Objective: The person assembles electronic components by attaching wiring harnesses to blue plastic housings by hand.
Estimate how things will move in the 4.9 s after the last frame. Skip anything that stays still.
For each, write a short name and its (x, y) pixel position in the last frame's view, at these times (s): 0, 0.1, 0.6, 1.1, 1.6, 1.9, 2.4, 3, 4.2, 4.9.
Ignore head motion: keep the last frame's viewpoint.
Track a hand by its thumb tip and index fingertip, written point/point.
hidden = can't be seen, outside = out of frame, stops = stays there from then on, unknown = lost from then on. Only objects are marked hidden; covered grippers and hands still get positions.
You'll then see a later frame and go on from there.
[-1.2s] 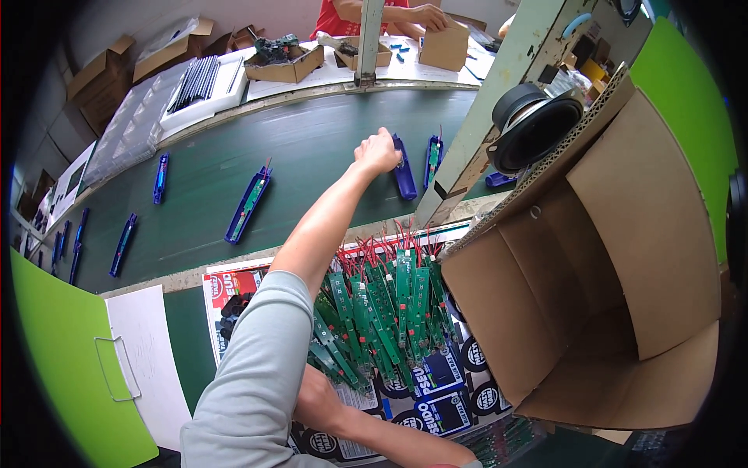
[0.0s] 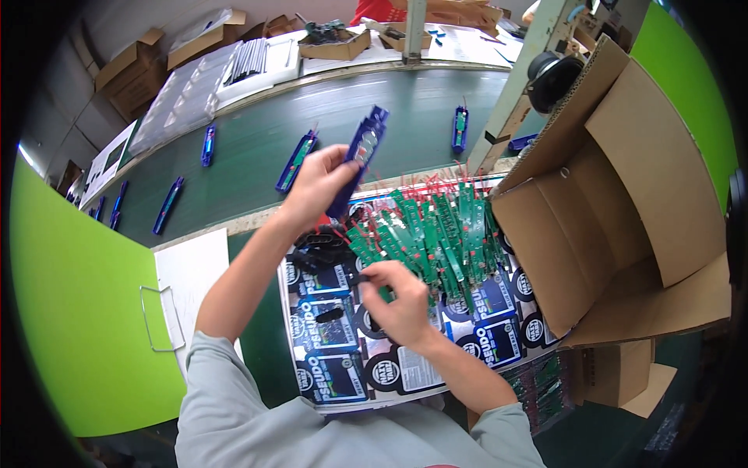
blue plastic housing: (359, 161) (357, 195) (383, 249) (389, 250) (333, 208) (343, 213) (360, 241) (356, 242) (370, 247) (285, 195)
black oval plastic insert: (358, 278) (375, 269) (393, 244) (402, 247) (341, 202) (352, 209) (374, 225) (374, 225) hidden hidden
green circuit board with red wires: hidden hidden hidden hidden hidden hidden (393, 240) (353, 254) (371, 242) (285, 193)
left hand: (358, 164)/(365, 160) (359, 193)/(365, 183) (383, 259)/(390, 239) (380, 258)/(380, 241) (336, 214)/(342, 197) (344, 220)/(351, 206) (364, 235)/(377, 224) (354, 231)/(375, 223) (370, 257)/(381, 232) (288, 189)/(292, 170)
right hand: (366, 285)/(368, 273) (384, 272)/(387, 259) (409, 240)/(417, 232) (403, 243)/(436, 211) (436, 225)/(445, 212) (439, 222)/(444, 207) (415, 232)/(427, 201) (378, 246)/(388, 221) (383, 244)/(421, 201) (339, 322)/(338, 309)

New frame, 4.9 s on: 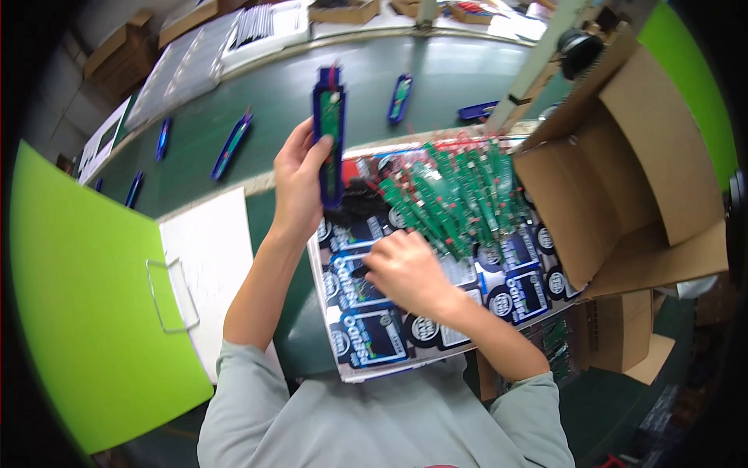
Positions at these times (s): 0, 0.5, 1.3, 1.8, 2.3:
blue plastic housing: (330, 138) (383, 107) (484, 82) (492, 90) (484, 90)
green circuit board with red wires: (330, 136) (385, 101) (485, 81) (492, 91) (484, 88)
blue plastic housing: (479, 111) (479, 111) (479, 111) (479, 111) (452, 111)
left hand: (327, 136)/(328, 118) (379, 107)/(381, 94) (481, 82)/(477, 77) (493, 91)/(480, 78) (444, 115)/(442, 111)
right hand: (373, 278)/(373, 264) (350, 284)/(352, 269) (359, 320)/(342, 302) (359, 321)/(345, 304) (358, 304)/(350, 287)

